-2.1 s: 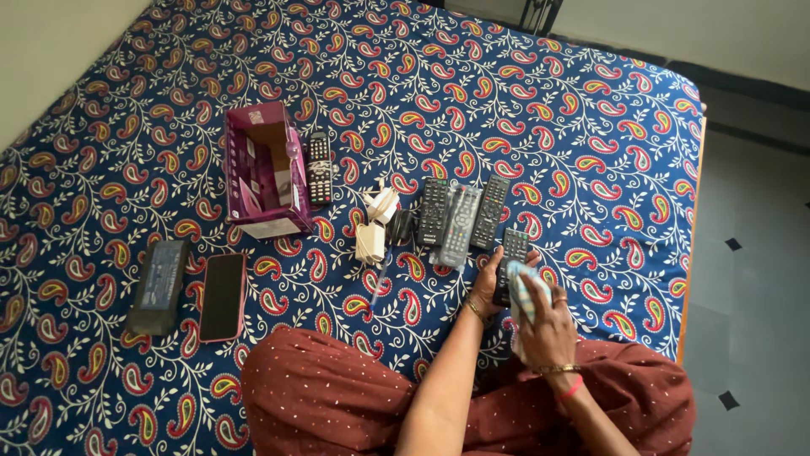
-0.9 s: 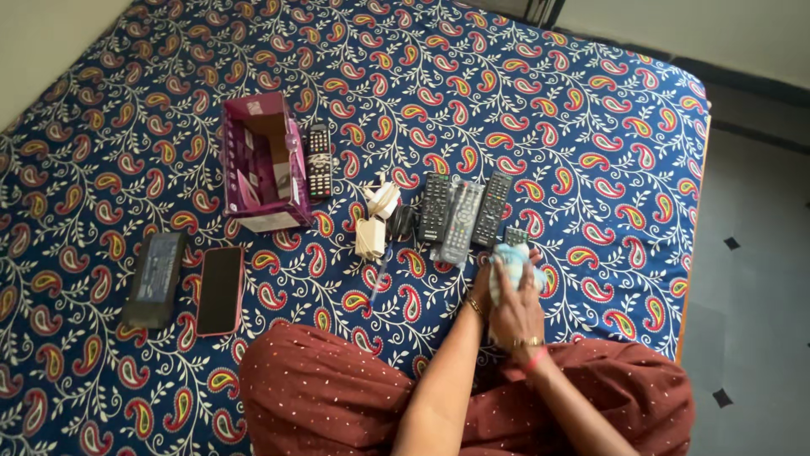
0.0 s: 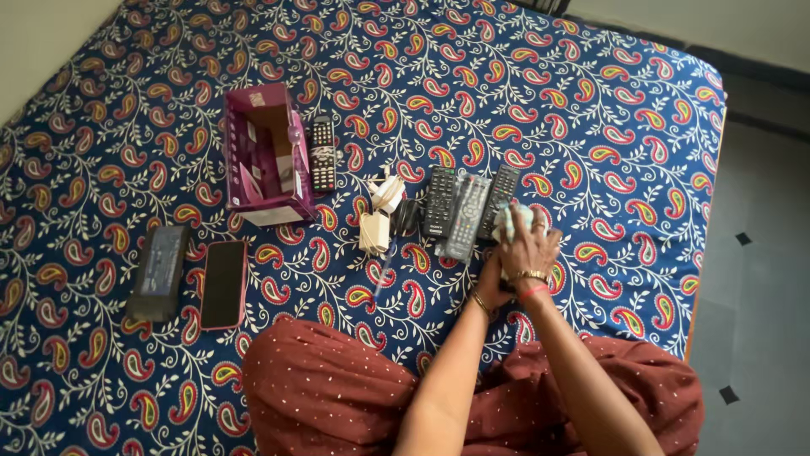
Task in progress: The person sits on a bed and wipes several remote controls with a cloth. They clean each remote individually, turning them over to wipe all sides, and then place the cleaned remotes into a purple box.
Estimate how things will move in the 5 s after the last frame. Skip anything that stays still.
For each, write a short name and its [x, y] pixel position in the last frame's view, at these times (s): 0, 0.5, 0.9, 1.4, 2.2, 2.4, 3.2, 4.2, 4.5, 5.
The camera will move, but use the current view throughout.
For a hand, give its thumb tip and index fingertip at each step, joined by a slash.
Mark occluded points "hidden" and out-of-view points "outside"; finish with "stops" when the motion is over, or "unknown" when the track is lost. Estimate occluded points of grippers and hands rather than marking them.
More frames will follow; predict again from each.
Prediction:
light blue striped cloth: [516, 223] [509, 282] [520, 229] [509, 267] [546, 224] [542, 228] [525, 251] [516, 260] [545, 249] [522, 258]
black remote with red button: [511, 261] [517, 257] [509, 264] [514, 252] [545, 214] [543, 218] [533, 212] stops
black remote with teal buttons: [439, 201] [439, 201] [439, 201] [439, 201] [460, 194] [471, 195] [505, 247] stops
left hand: [503, 241]/[530, 238] [503, 243]/[532, 242] [504, 240]/[530, 238] [506, 246]/[527, 245] [463, 210]/[436, 182] [471, 215]/[446, 188] [481, 240]/[501, 242] [478, 239]/[500, 245] [478, 239]/[500, 248] [476, 240]/[486, 239]
right hand: [504, 230]/[511, 202] [509, 289]/[515, 263] [503, 244]/[512, 215] [496, 284]/[514, 252] [523, 235]/[535, 217] [535, 231]/[544, 216] [515, 262]/[515, 244] [512, 279]/[500, 262] [530, 266]/[523, 245] [517, 274]/[500, 254]

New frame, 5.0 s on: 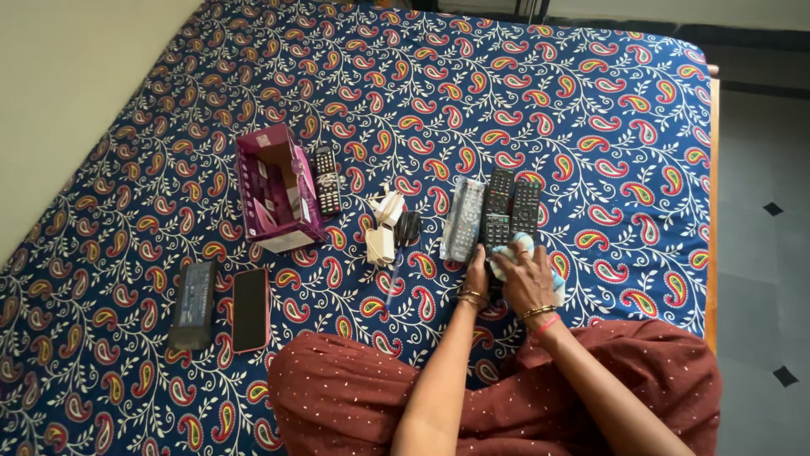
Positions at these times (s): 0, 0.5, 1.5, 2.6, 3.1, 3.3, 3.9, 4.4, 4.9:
light blue striped cloth: [516, 255] [526, 242] [521, 248] [496, 230] [494, 226] [485, 257] [484, 215] [482, 229] [487, 287]
black remote with teal buttons: [496, 250] [496, 251] [495, 250] hidden hidden [479, 248] hidden hidden [480, 254]
right hand: [514, 271]/[494, 254] [519, 257]/[516, 236] [503, 261]/[504, 240] [481, 242]/[482, 215] [475, 239]/[477, 211] [479, 281]/[473, 247] [481, 223]/[467, 198] [468, 241]/[471, 217] [487, 295]/[487, 270]

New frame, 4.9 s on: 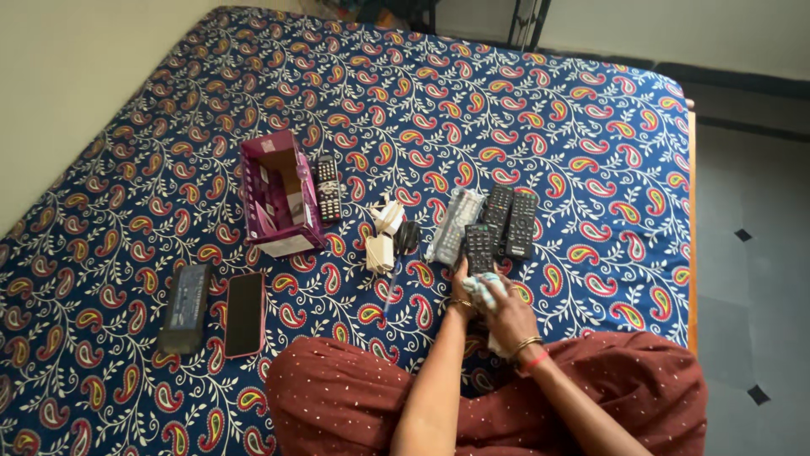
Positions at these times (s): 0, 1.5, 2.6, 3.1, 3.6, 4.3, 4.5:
light blue striped cloth: [486, 290] [485, 264] [486, 272] [485, 213] [487, 250] [496, 266] [484, 264]
right hand: [486, 298]/[487, 274] [484, 279]/[474, 251] [480, 290]/[473, 265] [482, 223]/[470, 207] [483, 271]/[473, 248] [498, 277]/[497, 255] [484, 281]/[476, 255]

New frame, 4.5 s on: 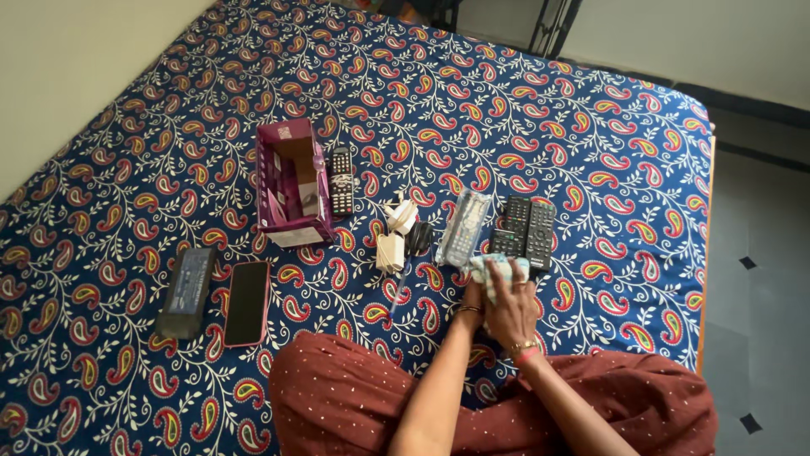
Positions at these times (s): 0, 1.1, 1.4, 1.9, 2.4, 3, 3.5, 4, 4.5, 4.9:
light blue striped cloth: [497, 271] [505, 258] [508, 225] [493, 277] [533, 297] [500, 243] [482, 279] [486, 241] [497, 257] [494, 239]
black remote with teal buttons: [500, 261] [500, 270] [500, 273] [500, 266] [500, 272] [489, 278] [484, 268] [480, 274] stops
long black remote: [515, 224] [515, 224] [515, 224] [515, 224] [515, 224] [512, 209] [522, 204] stops
left hand: [486, 260]/[507, 258] [473, 258]/[506, 253] [477, 258]/[504, 248] [459, 259]/[504, 261] [489, 262]/[507, 267] [482, 261]/[499, 255] [471, 262]/[504, 260] stops
right hand: [495, 288]/[491, 261] [489, 269]/[494, 247] [496, 229]/[504, 215] [484, 291]/[488, 271] [551, 288]/[558, 277] [485, 253]/[492, 231] [472, 297]/[476, 269] [477, 255]/[484, 230] [481, 267]/[492, 246] [483, 251]/[492, 229]

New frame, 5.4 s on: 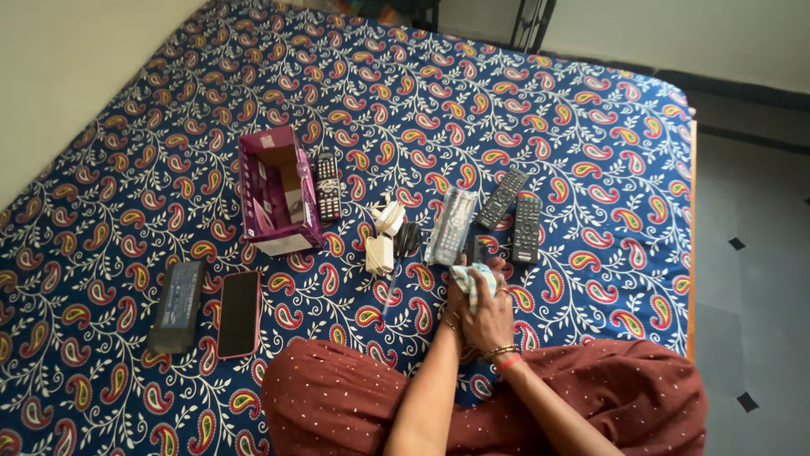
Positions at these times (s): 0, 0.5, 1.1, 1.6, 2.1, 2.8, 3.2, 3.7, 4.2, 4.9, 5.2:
light blue striped cloth: [476, 280] [512, 291] [499, 245] [486, 238] [482, 255] [482, 260] [486, 250] [490, 243] [491, 246] [498, 275] [522, 277]
black remote with teal buttons: [476, 265] [478, 264] [489, 264] [483, 263] [477, 262] [479, 262] [478, 260] [478, 270] [476, 268] [481, 266] [491, 273]
left hand: [460, 256]/[496, 259] [484, 262]/[482, 255] [477, 259]/[494, 257] [469, 257]/[487, 250] [462, 258]/[490, 254] [465, 259]/[491, 257] [466, 257]/[491, 253] [467, 259]/[491, 255] [466, 258]/[491, 255] [466, 256]/[497, 259] [478, 255]/[490, 253]
right hand: [462, 298]/[473, 268] [504, 289]/[522, 276] [490, 257]/[493, 238] [475, 256]/[483, 228] [476, 270]/[482, 245] [486, 283]/[480, 252] [486, 264]/[483, 239] [492, 261]/[485, 235] [490, 262]/[485, 238] [496, 293]/[490, 265] [518, 281]/[527, 258]

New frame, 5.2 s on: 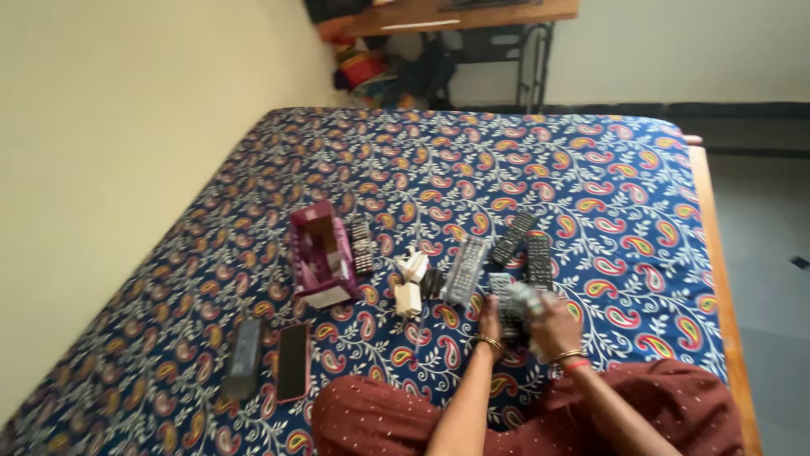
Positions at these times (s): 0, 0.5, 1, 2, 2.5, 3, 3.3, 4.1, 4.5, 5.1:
light blue striped cloth: [524, 301] [599, 287] stops
black remote with teal buttons: [505, 307] [504, 303] [507, 302] hidden hidden hidden [566, 309] [566, 309] [566, 309] hidden
long black remote: [511, 238] [511, 238] [511, 238] [511, 238] [511, 238] [511, 238] [511, 238] [511, 238] [511, 238] [528, 232]
plastic-wrapped remote: [466, 269] [466, 269] [471, 265] [510, 262] [517, 262] [530, 251] [543, 234] [468, 243] [473, 239] [476, 246]
purple cardboard box: [323, 255] [323, 255] [328, 255] [472, 278] [486, 303] [482, 283] [480, 278] [491, 290] stops
left hand: [489, 290]/[502, 288] [507, 291]/[503, 284] [363, 259]/[338, 238] [506, 314]/[500, 314] [523, 354]/[520, 350] [534, 325]/[513, 328] [471, 282]/[447, 255] [471, 272]/[448, 239] [472, 244]/[449, 219] [476, 240]/[460, 232]
right hand: [531, 311]/[536, 288] [518, 291]/[527, 272] [454, 305]/[456, 281] [511, 305]/[503, 282] [520, 293]/[519, 283] [535, 267]/[536, 261] [550, 241]/[559, 225] [484, 242]/[486, 239] [484, 245]/[494, 238] [527, 245]/[539, 236]

